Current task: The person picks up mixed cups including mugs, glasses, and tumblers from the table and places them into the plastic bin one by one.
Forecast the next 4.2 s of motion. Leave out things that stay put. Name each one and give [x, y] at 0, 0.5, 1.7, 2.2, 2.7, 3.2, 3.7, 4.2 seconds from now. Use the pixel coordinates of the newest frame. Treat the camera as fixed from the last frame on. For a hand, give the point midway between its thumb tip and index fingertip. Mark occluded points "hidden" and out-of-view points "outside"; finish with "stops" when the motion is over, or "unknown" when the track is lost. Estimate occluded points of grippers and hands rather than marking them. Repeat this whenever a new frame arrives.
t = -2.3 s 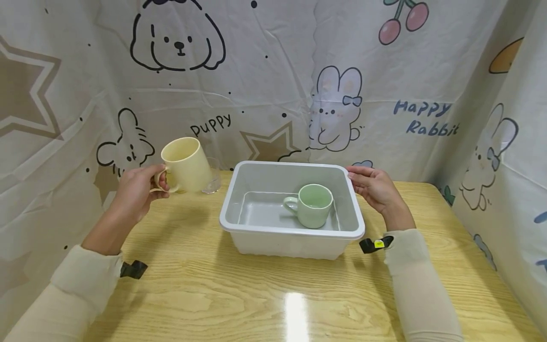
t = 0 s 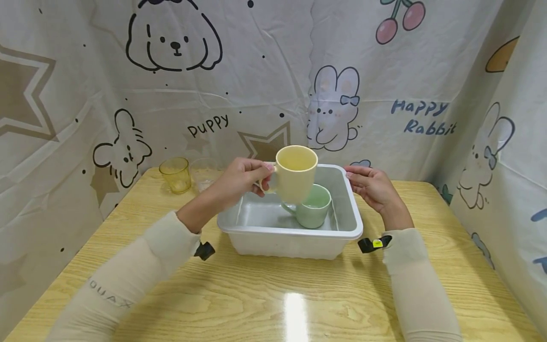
pale yellow mug: [296, 174] [316, 196] [322, 213] [318, 218] [316, 219] stops
left hand: [273, 176] [291, 193] [299, 213] [296, 218] [291, 219] [289, 221] [290, 224] [287, 220]

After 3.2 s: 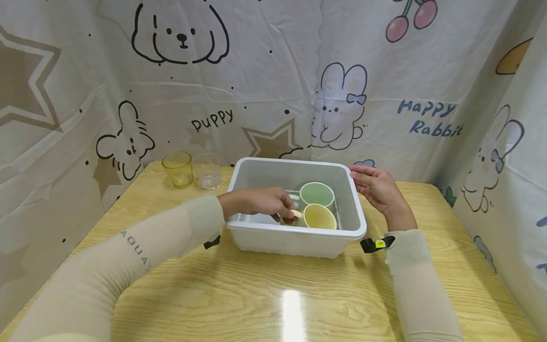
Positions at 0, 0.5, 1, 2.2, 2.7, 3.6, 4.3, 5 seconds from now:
left hand: [292, 219] [293, 222] [291, 218] [274, 180] [247, 155] [220, 152] [218, 161] [220, 162]

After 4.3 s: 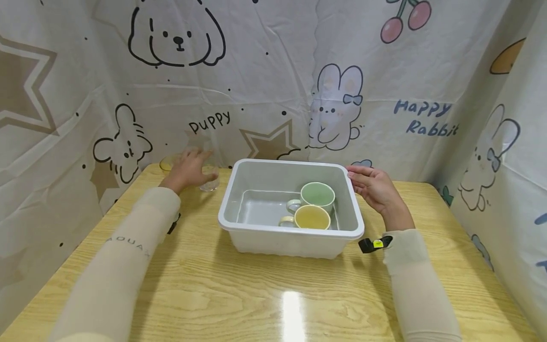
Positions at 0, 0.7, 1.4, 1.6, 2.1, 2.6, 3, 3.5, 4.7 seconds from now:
clear glass tumbler: [208, 177] [209, 175] [208, 170] [207, 167] [202, 160] [203, 154] [206, 146] [214, 139] [250, 161]
left hand: [216, 162] [218, 164] [220, 158] [219, 155] [214, 149] [216, 142] [219, 134] [229, 130] [265, 154]

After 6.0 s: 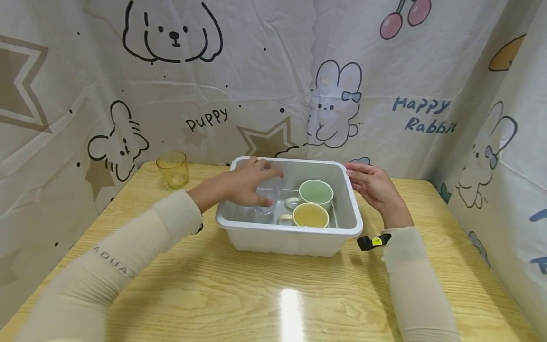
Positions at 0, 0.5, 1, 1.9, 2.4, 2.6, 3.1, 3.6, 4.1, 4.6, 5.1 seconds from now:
left hand: [278, 188] [278, 194] [277, 199] [276, 197] [272, 184] [268, 178] [241, 159] [211, 152] [195, 153] [189, 154] [187, 158]

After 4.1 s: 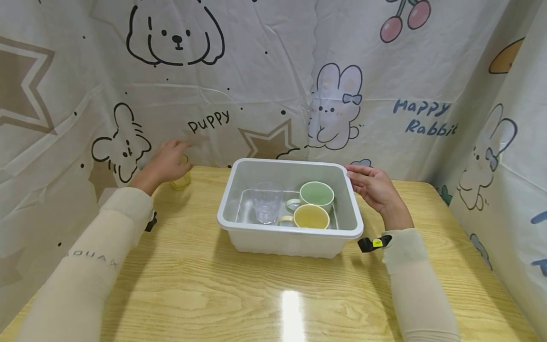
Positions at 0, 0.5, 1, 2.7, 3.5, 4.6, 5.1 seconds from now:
yellow tinted glass: [179, 178] [179, 178] [180, 172] [190, 157] [218, 157] [259, 192] [263, 204]
left hand: [197, 154] [191, 156] [189, 159] [205, 146] [234, 148] [274, 187] [275, 200]

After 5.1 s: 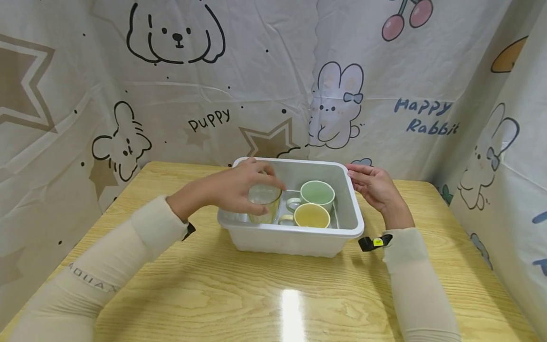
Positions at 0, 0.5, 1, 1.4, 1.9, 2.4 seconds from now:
yellow tinted glass: [264, 203] [262, 207] [262, 210] [262, 212] stops
left hand: [276, 199] [270, 210] [266, 213] [265, 217] stops

